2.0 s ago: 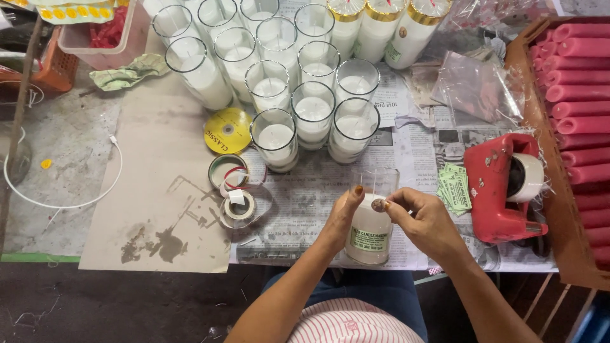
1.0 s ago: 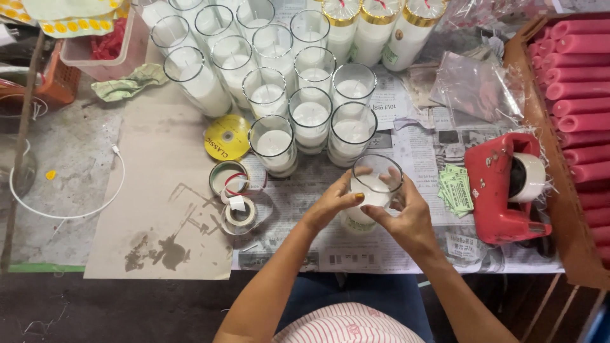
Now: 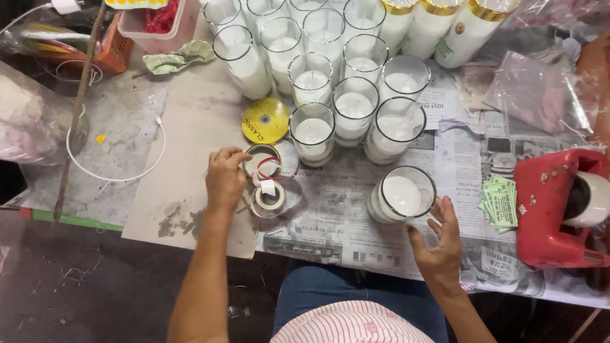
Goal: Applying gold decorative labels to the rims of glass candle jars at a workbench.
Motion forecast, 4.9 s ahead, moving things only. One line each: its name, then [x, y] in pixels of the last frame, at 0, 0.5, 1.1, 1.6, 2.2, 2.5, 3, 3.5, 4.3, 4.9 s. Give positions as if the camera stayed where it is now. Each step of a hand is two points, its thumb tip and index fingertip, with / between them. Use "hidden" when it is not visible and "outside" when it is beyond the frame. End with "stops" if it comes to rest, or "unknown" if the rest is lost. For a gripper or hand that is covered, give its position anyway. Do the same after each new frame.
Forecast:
glass jar with white candle: [402, 195] [404, 196] [404, 177] stops
roll of gold tape: [261, 161] [206, 159] [343, 227] [366, 237] [376, 238] [369, 232] [376, 229] [376, 228] [377, 233] [376, 233]
left hand: [235, 168]/[249, 157] [206, 178]/[205, 174] [322, 241]/[329, 233] [339, 240]/[347, 238] [367, 237]/[376, 231] [373, 240]/[383, 215] [360, 233]/[370, 220] stops
right hand: [409, 230]/[447, 199] [385, 224]/[426, 189] [387, 211]/[428, 178] [396, 236]/[377, 237] [390, 242]/[383, 240] [380, 238]/[375, 237] [401, 236]/[391, 232] [390, 227]/[382, 226] [393, 234]/[383, 226] [392, 235]/[386, 229]

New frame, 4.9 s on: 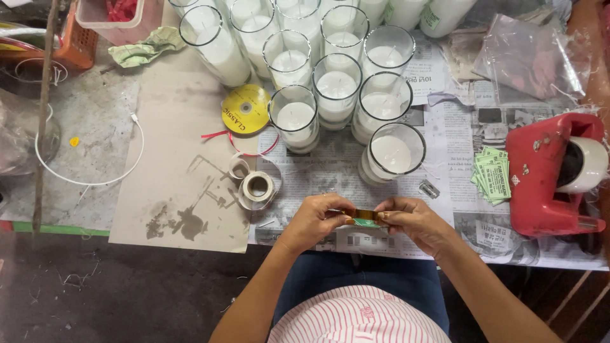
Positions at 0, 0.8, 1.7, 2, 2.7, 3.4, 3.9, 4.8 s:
roll of gold tape: [365, 217] [364, 212] [356, 214] [351, 215] [357, 217] [359, 216] [355, 209] [316, 160]
left hand: [352, 218]/[357, 207] [371, 230]/[368, 220] [372, 233]/[368, 223] [369, 233]/[364, 221] [376, 234]/[373, 219] [380, 231]/[375, 215] [374, 227]/[373, 213] [342, 182]/[325, 187]
right hand: [383, 217]/[376, 212] [392, 214]/[388, 207] [388, 217]/[386, 217] [399, 209]/[394, 203] [385, 213]/[381, 213] [387, 212]/[384, 208] [392, 213]/[390, 206] [417, 181]/[420, 183]

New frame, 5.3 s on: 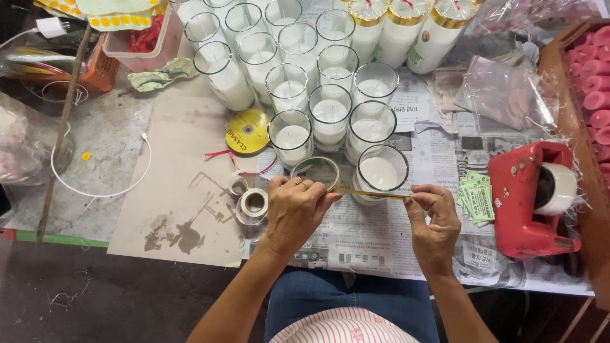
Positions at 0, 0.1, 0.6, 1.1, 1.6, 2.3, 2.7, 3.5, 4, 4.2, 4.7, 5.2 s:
glass jar with white candle: [380, 174] [380, 174] [380, 174] [380, 174] [380, 174] [381, 173] [381, 175] [385, 187] [384, 187] [384, 187] [386, 200] [388, 196]
roll of gold tape: [315, 175] [316, 176] [320, 174] [321, 172] [323, 173] [323, 174] [322, 165] [333, 176] [332, 186] [331, 176] [341, 163] [336, 189]
left hand: [338, 195]/[322, 199] [338, 194]/[323, 198] [342, 194]/[327, 196] [342, 192]/[327, 195] [346, 193]/[332, 194] [344, 194]/[331, 195] [343, 179]/[330, 183] [368, 195]/[345, 199] [368, 202]/[347, 208] [362, 197]/[340, 201] [359, 186]/[343, 187] [365, 208]/[349, 209]
right hand: [407, 197]/[411, 199] [408, 197]/[411, 198] [410, 195]/[414, 195] [410, 185]/[412, 186] [413, 178]/[418, 174] [379, 207]/[414, 165] [361, 197]/[402, 150] [384, 220]/[392, 159] [356, 203]/[412, 165] [358, 206]/[411, 169] [373, 223]/[410, 174] [391, 228]/[390, 173]

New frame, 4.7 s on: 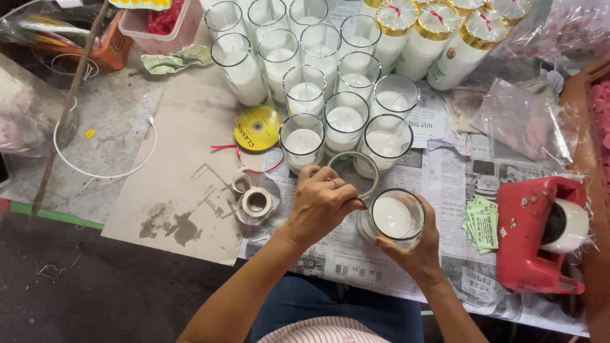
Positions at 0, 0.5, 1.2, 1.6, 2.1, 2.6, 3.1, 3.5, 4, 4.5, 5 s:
roll of gold tape: [352, 175] [344, 202] [346, 191] [351, 178] [345, 189] [339, 201] [340, 179] [356, 177] [349, 197] [351, 190] [358, 166]
left hand: [367, 202]/[350, 200] [371, 224]/[355, 224] [366, 217]/[348, 214] [365, 200]/[349, 198] [366, 212]/[351, 213] [366, 218]/[350, 226] [353, 209]/[338, 206] [369, 203]/[355, 201] [373, 215]/[358, 219] [373, 208]/[352, 221] [370, 194]/[356, 192]
right hand: [376, 239]/[419, 194] [394, 247]/[400, 190] [369, 228]/[424, 198] [377, 242]/[418, 194] [388, 250]/[408, 181] [367, 235]/[419, 194] [380, 240]/[413, 192] [386, 247]/[399, 189] [400, 248]/[418, 177] [374, 225]/[428, 196] [388, 246]/[407, 189]

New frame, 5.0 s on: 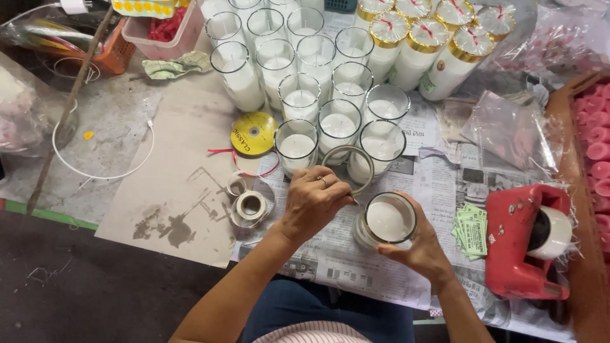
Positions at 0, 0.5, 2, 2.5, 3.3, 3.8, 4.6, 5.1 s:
roll of gold tape: [347, 170] [339, 181] [344, 175] [337, 184] [339, 203] [352, 176] [328, 204] [330, 220]
left hand: [359, 197]/[345, 194] [356, 206]/[340, 206] [356, 202]/[342, 200] [356, 211]/[341, 209] [368, 227]/[345, 231] [359, 200]/[345, 197] [354, 225]/[343, 226] [361, 230]/[346, 241]
right hand: [376, 249]/[395, 193] [368, 260]/[403, 189] [366, 244]/[396, 193] [363, 248]/[408, 198] [362, 229]/[415, 201] [370, 246]/[400, 199] [373, 247]/[388, 193] [358, 236]/[404, 193]

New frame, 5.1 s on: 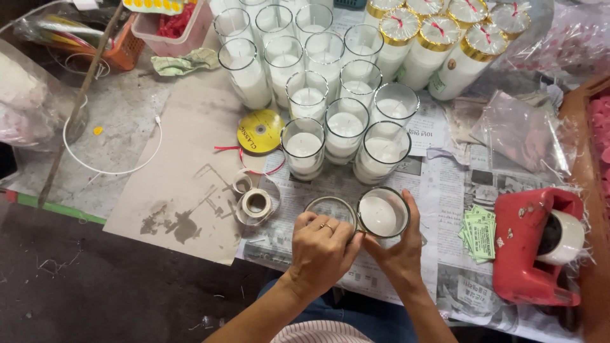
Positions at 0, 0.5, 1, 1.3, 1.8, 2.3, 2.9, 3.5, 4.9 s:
glass jar with white candle: [382, 214] [383, 224] [379, 224] [378, 221] [375, 218] [377, 216] [373, 223] [375, 216] [381, 216]
roll of gold tape: [331, 218] [317, 180] [345, 171] [347, 175] [331, 186] [323, 205] [328, 174] [339, 180] [340, 184]
left hand: [362, 229]/[346, 239] [326, 208]/[319, 202] [353, 196]/[346, 191] [352, 196]/[348, 195] [346, 210]/[337, 209] [348, 221]/[335, 227] [340, 199]/[325, 198] [346, 201]/[341, 200] [352, 204]/[347, 202]
right hand: [360, 235]/[406, 193] [369, 249]/[399, 199] [374, 256]/[382, 197] [378, 261]/[388, 185] [371, 254]/[380, 194] [353, 243]/[405, 201] [358, 249]/[391, 198] [365, 250]/[384, 184] unknown

